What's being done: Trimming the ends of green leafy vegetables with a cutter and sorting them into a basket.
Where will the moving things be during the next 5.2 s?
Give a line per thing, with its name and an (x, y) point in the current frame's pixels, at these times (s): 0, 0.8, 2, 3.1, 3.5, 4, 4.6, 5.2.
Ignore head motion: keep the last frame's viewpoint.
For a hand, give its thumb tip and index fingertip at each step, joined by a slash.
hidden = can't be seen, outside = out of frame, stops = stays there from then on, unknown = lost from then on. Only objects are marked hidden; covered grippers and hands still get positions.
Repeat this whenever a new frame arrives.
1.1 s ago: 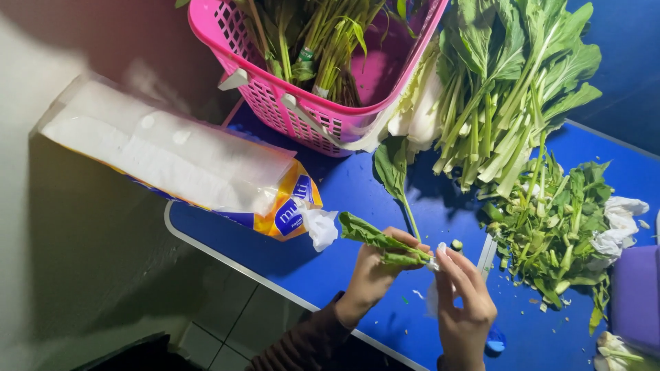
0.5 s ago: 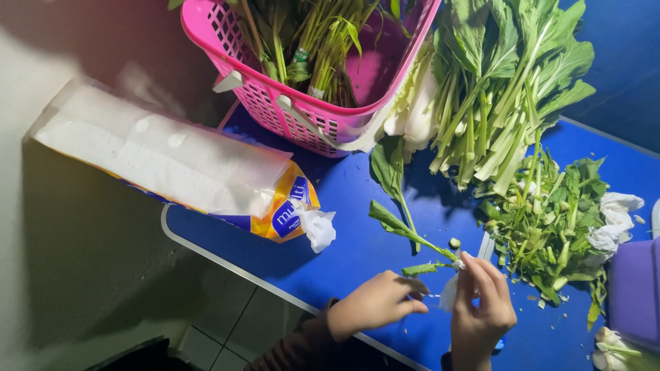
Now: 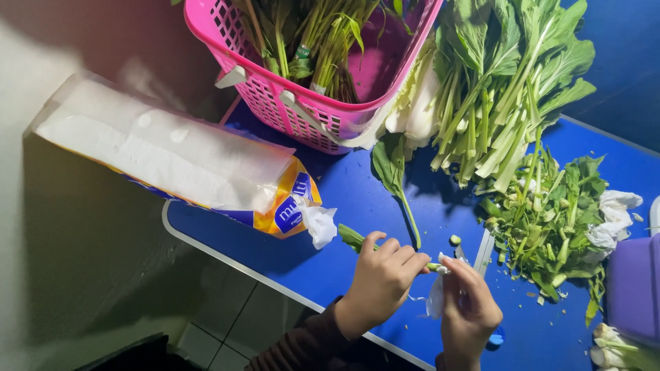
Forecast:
green leafy stalk: (384, 253) (395, 257) (406, 266) (415, 257) (414, 258) (414, 267) (411, 267) (410, 255)
blue box cutter: (470, 292) (474, 291) (484, 295) (498, 299) (497, 303) (485, 303) (482, 305) (478, 287)
left hand: (423, 258)/(422, 266) (427, 257)/(424, 261) (429, 259)/(428, 267) (443, 256)/(446, 260) (444, 258)/(443, 262) (441, 263)/(439, 271) (436, 260)/(436, 268) (434, 271)/(436, 277)
right hand: (447, 272)/(446, 262) (462, 274)/(462, 255) (472, 271)/(476, 269) (488, 266)/(491, 262) (483, 274)/(487, 270) (461, 272)/(464, 274) (461, 274)/(463, 278) (485, 275)/(476, 262)

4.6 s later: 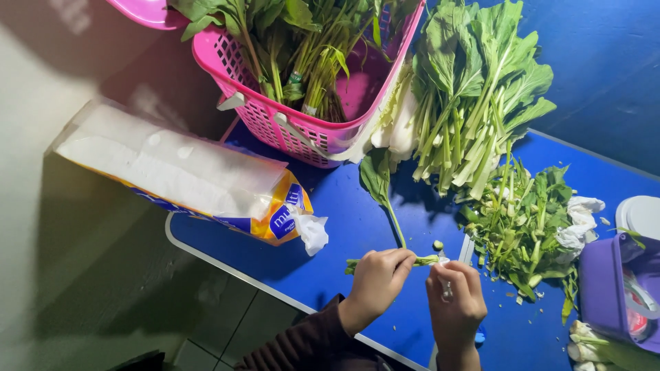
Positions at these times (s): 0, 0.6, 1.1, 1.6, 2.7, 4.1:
green leafy stalk: (392, 264) (390, 253) hidden hidden (573, 101) outside
blue box cutter: (452, 294) (451, 281) (458, 289) (455, 277) (458, 289) (458, 289)
left hand: (413, 257)/(414, 265) (411, 267)/(414, 272) (487, 129)/(510, 126) (406, 221)/(414, 193) (384, 257)/(388, 251) (392, 257)/(393, 255)
right hand: (434, 268)/(436, 271) (457, 270)/(449, 259) (468, 298)/(459, 287) (451, 291)/(436, 282) (548, 139)/(548, 115) (511, 45)/(507, 28)

